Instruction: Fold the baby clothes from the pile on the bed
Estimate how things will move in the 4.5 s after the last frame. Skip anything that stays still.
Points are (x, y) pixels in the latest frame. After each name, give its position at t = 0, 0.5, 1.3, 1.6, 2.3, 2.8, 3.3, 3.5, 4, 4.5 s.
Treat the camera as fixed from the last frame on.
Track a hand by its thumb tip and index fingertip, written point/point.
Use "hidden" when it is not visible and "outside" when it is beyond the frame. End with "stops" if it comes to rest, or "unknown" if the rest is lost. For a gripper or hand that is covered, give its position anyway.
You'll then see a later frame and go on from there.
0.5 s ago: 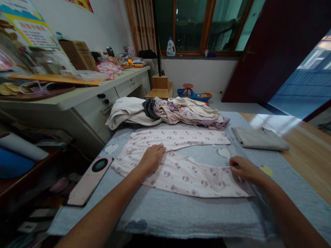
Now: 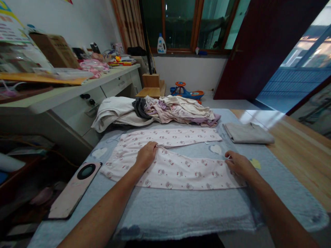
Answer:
left hand: (156, 147)/(158, 146) (157, 147)/(159, 147) (161, 156)/(164, 146) (158, 170)/(161, 160) (145, 168)/(145, 155) (139, 157)/(139, 147) (129, 139)/(123, 135) (128, 136)/(128, 134) (129, 135)/(125, 135) (125, 137)/(121, 132)
right hand: (228, 160)/(225, 157) (221, 158)/(217, 153) (197, 174)/(196, 160) (208, 171)/(207, 159) (176, 176)/(171, 163) (170, 152)/(168, 147) (167, 154)/(168, 144) stops

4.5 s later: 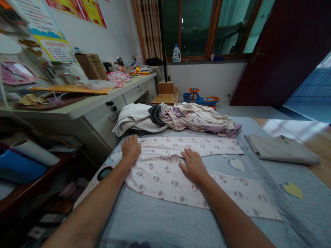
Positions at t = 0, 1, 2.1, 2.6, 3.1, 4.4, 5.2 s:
left hand: (140, 143)/(137, 137) (178, 151)/(180, 145) (172, 146)/(170, 140) (166, 148)/(172, 143) (165, 146)/(165, 139) (142, 142)/(139, 141) (150, 140)/(150, 133)
right hand: (180, 164)/(181, 153) (187, 151)/(189, 142) (200, 147)/(205, 140) (206, 145)/(211, 139) (210, 144)/(217, 139) (210, 144)/(212, 139) (203, 146)/(207, 139)

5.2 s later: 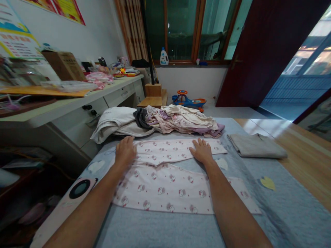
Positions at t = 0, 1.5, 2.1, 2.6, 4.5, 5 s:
right hand: (190, 148)/(194, 141) (196, 149)/(199, 143) (193, 152)/(194, 145) (192, 153)/(193, 147) (196, 151)/(199, 144) (197, 151)/(199, 145)

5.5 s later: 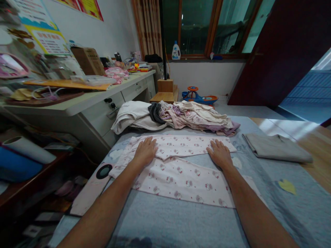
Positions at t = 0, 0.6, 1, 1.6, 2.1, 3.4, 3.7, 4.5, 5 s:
left hand: (155, 148)/(155, 141) (153, 141)/(152, 137) (166, 145)/(167, 139) (166, 145)/(164, 138) (164, 144)/(165, 141) (167, 156)/(168, 155) (166, 168)/(168, 162) (163, 176)/(166, 164) (135, 183)/(142, 176)
right hand: (208, 148)/(211, 142) (209, 148)/(211, 142) (206, 149)/(206, 143) (210, 143)/(214, 137) (206, 147)/(210, 139) (209, 177)/(209, 164) (224, 173)/(221, 164) (179, 181)/(175, 174) (177, 180)/(173, 172)

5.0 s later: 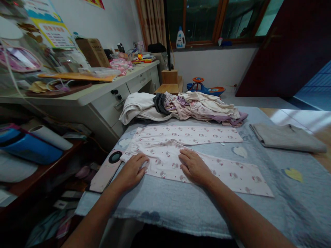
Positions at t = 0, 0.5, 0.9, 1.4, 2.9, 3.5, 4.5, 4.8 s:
left hand: (144, 168)/(150, 162) (138, 167)/(146, 165) (141, 164)/(146, 164) (148, 165)/(153, 156) (128, 166)/(134, 168) (155, 171)/(156, 157) (163, 161)/(164, 151) (159, 163)/(155, 151)
right hand: (182, 166)/(178, 159) (174, 159)/(171, 152) (173, 162)/(170, 153) (168, 172)/(170, 152) unknown

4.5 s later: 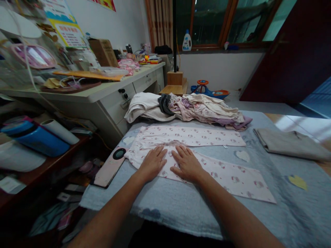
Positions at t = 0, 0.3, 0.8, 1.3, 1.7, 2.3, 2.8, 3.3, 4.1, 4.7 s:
left hand: (165, 160)/(167, 151) (161, 162)/(158, 150) (155, 143)/(156, 141) (158, 136)/(160, 133) (157, 131)/(158, 129) (153, 126)/(152, 127) (162, 131)/(163, 132) (163, 134)/(163, 128) (159, 128)/(161, 126) (159, 129)/(160, 124)

